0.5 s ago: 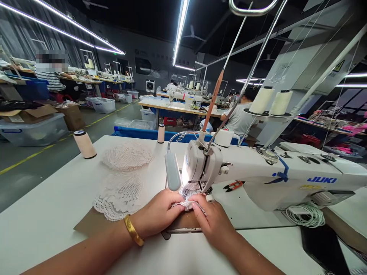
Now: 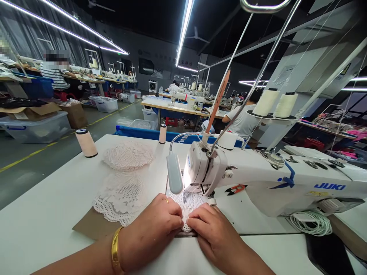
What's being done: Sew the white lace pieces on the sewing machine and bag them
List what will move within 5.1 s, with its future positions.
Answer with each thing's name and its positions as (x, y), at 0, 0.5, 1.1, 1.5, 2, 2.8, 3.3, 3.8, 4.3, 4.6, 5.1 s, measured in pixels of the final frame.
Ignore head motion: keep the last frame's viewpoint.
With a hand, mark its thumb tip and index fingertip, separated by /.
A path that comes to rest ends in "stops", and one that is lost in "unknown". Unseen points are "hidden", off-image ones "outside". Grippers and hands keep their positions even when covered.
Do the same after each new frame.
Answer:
white lace piece: (187, 208) (187, 205) (186, 203) (186, 201) (186, 201) (184, 227) (186, 224) (186, 210) (186, 205) (186, 202) (184, 199)
left hand: (181, 221)/(176, 235) (179, 217)/(178, 231) (179, 206)/(177, 218) (180, 202)/(174, 214) (179, 202)/(175, 215) (176, 214)/(174, 224) (180, 216)/(177, 227) (177, 227)/(181, 239) (179, 219)/(180, 234) (178, 214)/(179, 224) (179, 203)/(182, 210)
right hand: (201, 228)/(186, 228) (203, 222)/(189, 223) (203, 217)/(189, 218) (202, 215)/(187, 213) (201, 212)/(187, 210) (201, 220)/(193, 227) (204, 220)/(193, 223) (202, 223)/(188, 223) (201, 222)/(186, 222) (203, 218)/(187, 213) (202, 212)/(188, 197)

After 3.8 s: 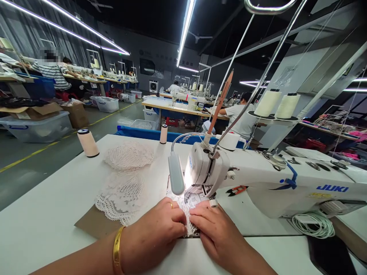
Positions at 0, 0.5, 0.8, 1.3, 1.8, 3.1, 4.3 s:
white lace piece: (188, 211) (187, 206) (187, 203) (185, 200) (168, 203) (186, 244) outside
left hand: (178, 228)/(183, 240) (180, 220)/(181, 235) (179, 215)/(180, 225) (180, 204)/(183, 211) (179, 234)/(178, 243) (181, 211)/(192, 210) (203, 273)/(199, 269)
right hand: (204, 224)/(189, 225) (202, 223)/(188, 223) (204, 219)/(188, 214) (203, 213)/(189, 198) (191, 231)/(175, 222) (198, 219)/(197, 227) (209, 264)/outside

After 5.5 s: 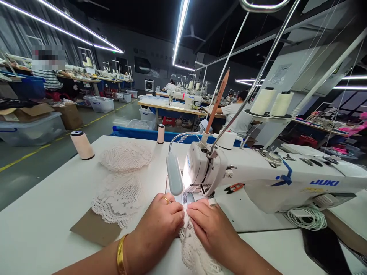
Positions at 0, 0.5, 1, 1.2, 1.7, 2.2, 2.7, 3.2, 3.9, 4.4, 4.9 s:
white lace piece: (194, 244) (195, 240) (196, 236) (191, 215) (193, 211) (193, 209) (191, 208) (190, 206) (187, 204) (185, 205) (167, 191)
left hand: (183, 213)/(182, 224) (182, 211)/(181, 219) (182, 208)/(180, 219) (181, 208)/(184, 217) (183, 207)/(182, 213) (182, 204)/(183, 212) (181, 220)/(178, 232) (179, 217)/(180, 227) (181, 203)/(179, 214) (179, 202)/(185, 196) (181, 216)/(178, 221)
right hand: (195, 216)/(187, 220) (197, 209)/(186, 211) (196, 210)/(186, 207) (189, 227)/(189, 224) (196, 205)/(195, 213) (201, 203)/(195, 210) (192, 227)/(190, 230) (194, 221)/(186, 223) (194, 212)/(185, 211) (193, 212)/(183, 207) (196, 214)/(186, 212)

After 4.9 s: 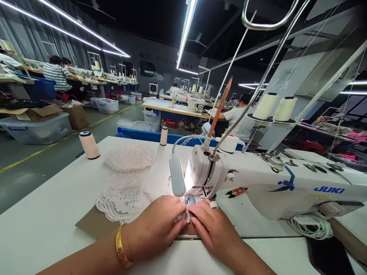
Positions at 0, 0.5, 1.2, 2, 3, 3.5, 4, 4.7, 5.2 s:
white lace piece: (169, 192) (169, 191) (167, 191) (164, 190) (154, 185) (135, 151) (128, 158) (130, 157) (130, 157)
white lace piece: (122, 198) (122, 198) (122, 198) (122, 198) (122, 198) (122, 198) (122, 198) (145, 216) (183, 256)
left hand: (182, 218)/(179, 223) (184, 217)/(181, 230) (183, 219)/(179, 234) (179, 217)/(179, 232) (182, 199)/(186, 207) (135, 133)/(134, 135) (117, 144)/(111, 143) (153, 206)/(144, 209) (193, 248)/(185, 222)
right hand: (197, 216)/(187, 214) (200, 217)/(190, 221) (197, 221)/(186, 223) (200, 215)/(186, 212) (196, 210)/(188, 203) (195, 213)/(188, 203) (195, 213)/(188, 204) (191, 224)/(185, 208) (188, 242)/(190, 238)

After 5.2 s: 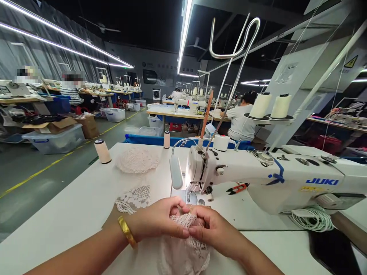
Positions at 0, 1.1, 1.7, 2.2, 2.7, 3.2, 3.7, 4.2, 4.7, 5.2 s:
white lace piece: (185, 243) (187, 238) (186, 240) (185, 239) (187, 237) (187, 231) (188, 233) (187, 229) (188, 228) (189, 208)
left hand: (191, 234)/(187, 215) (194, 215)/(190, 219) (194, 214)/(191, 217) (184, 207)/(185, 213) (185, 209)/(187, 218) (184, 209)/(187, 215) (185, 212)/(188, 219) (184, 209)/(186, 216) (184, 208)/(188, 213) (178, 219)/(181, 227)
right hand: (187, 229)/(191, 229) (193, 211)/(194, 219) (195, 213)/(196, 220) (194, 209)/(195, 213) (197, 210)/(192, 216) (201, 206)/(193, 209) (203, 208)/(192, 210) (202, 207)/(193, 209) (202, 206)/(192, 204) (196, 222)/(197, 227)

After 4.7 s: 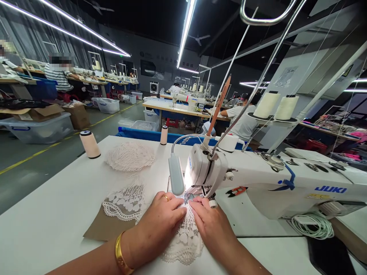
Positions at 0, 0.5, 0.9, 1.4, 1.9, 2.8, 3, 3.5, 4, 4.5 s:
white lace piece: (185, 233) (186, 211) (186, 206) (185, 205) (185, 205) (186, 216) (187, 214) (188, 208) stops
left hand: (181, 211)/(185, 217) (174, 224)/(177, 234) (178, 211)/(182, 215) (179, 209)/(180, 215) (178, 209)/(179, 217) (188, 219)/(183, 233) (185, 227)/(187, 240) (182, 216)/(184, 229) (187, 204)/(183, 220) (179, 221)/(181, 234)
right hand: (200, 209)/(189, 207) (194, 228)/(195, 234) (198, 206)/(195, 212) (198, 206)/(195, 213) (199, 205)/(197, 215) (197, 216)/(196, 226) (194, 227)/(200, 239) (196, 215)/(198, 227) (195, 209)/(189, 209) (200, 226)/(187, 230)

